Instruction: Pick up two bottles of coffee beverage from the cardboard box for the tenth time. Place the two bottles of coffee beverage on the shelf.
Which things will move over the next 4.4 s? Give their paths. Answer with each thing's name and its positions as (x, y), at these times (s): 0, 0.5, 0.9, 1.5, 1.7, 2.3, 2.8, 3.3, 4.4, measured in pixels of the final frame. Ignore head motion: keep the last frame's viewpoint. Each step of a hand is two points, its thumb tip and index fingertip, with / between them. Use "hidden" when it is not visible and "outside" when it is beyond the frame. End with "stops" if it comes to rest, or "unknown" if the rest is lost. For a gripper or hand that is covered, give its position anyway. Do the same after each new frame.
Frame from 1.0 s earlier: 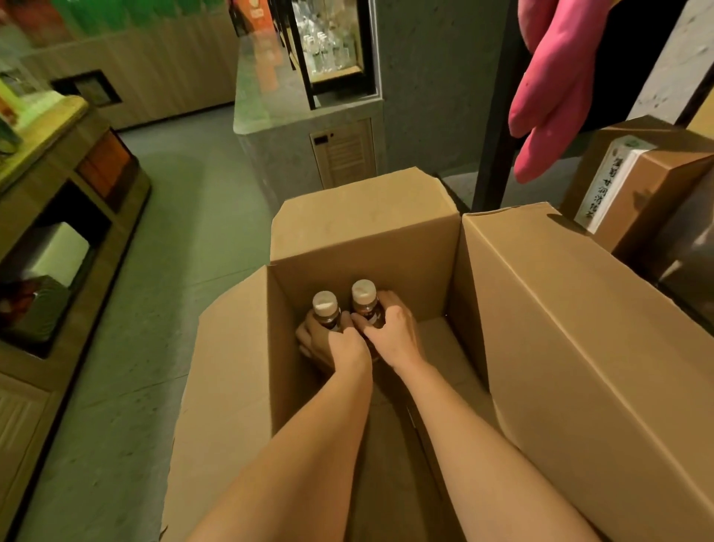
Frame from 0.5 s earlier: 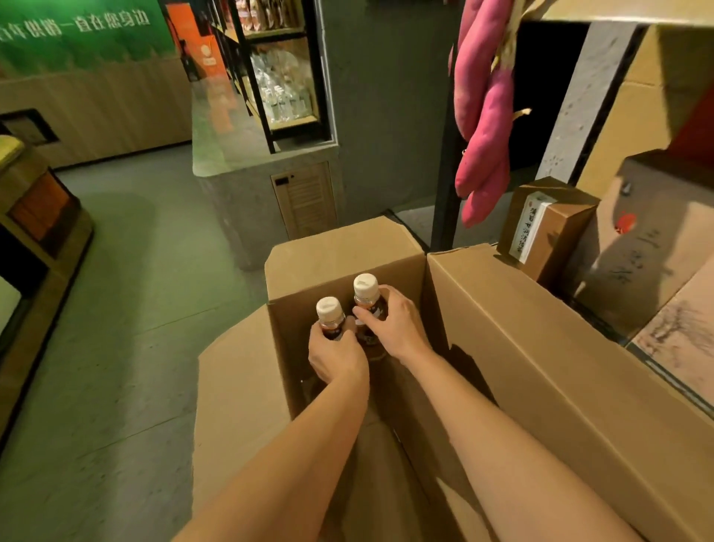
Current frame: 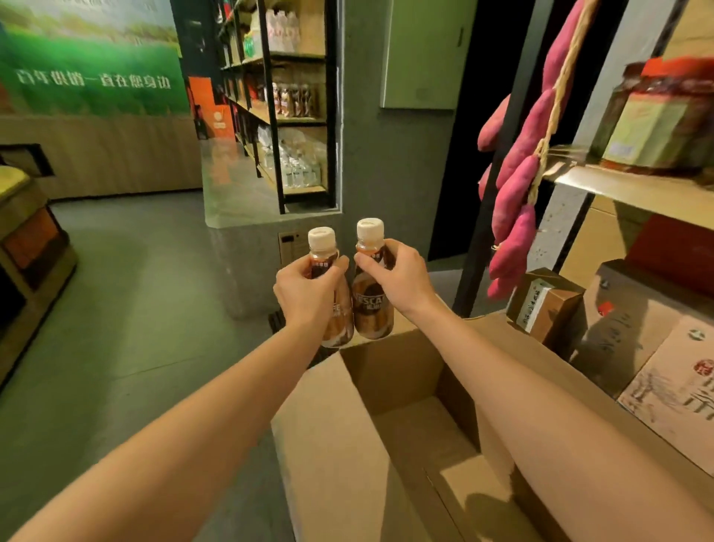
brown Nescafe coffee bottle with white cap: (330, 291) (37, 217) outside (72, 130) (89, 125) (147, 112) (210, 103) (257, 97) (280, 103)
brown Nescafe coffee bottle with white cap: (371, 283) (101, 214) (45, 176) (101, 131) (117, 128) (168, 115) (224, 105) (263, 98) (282, 104)
left hand: (334, 254)/(326, 252) (56, 185)/(48, 184) outside (77, 111)/(73, 113) (95, 108)/(91, 110) (153, 101)/(150, 103) (214, 92)/(214, 94) (256, 86)/(261, 89) (275, 114)/(279, 115)
right hand: (347, 251)/(354, 246) (75, 183)/(96, 186) (16, 147)/(40, 154) (87, 114)/(95, 116) (104, 112)/(112, 115) (161, 102)/(168, 103) (221, 94)/(226, 96) (260, 89)/(268, 89) (272, 111)/(284, 119)

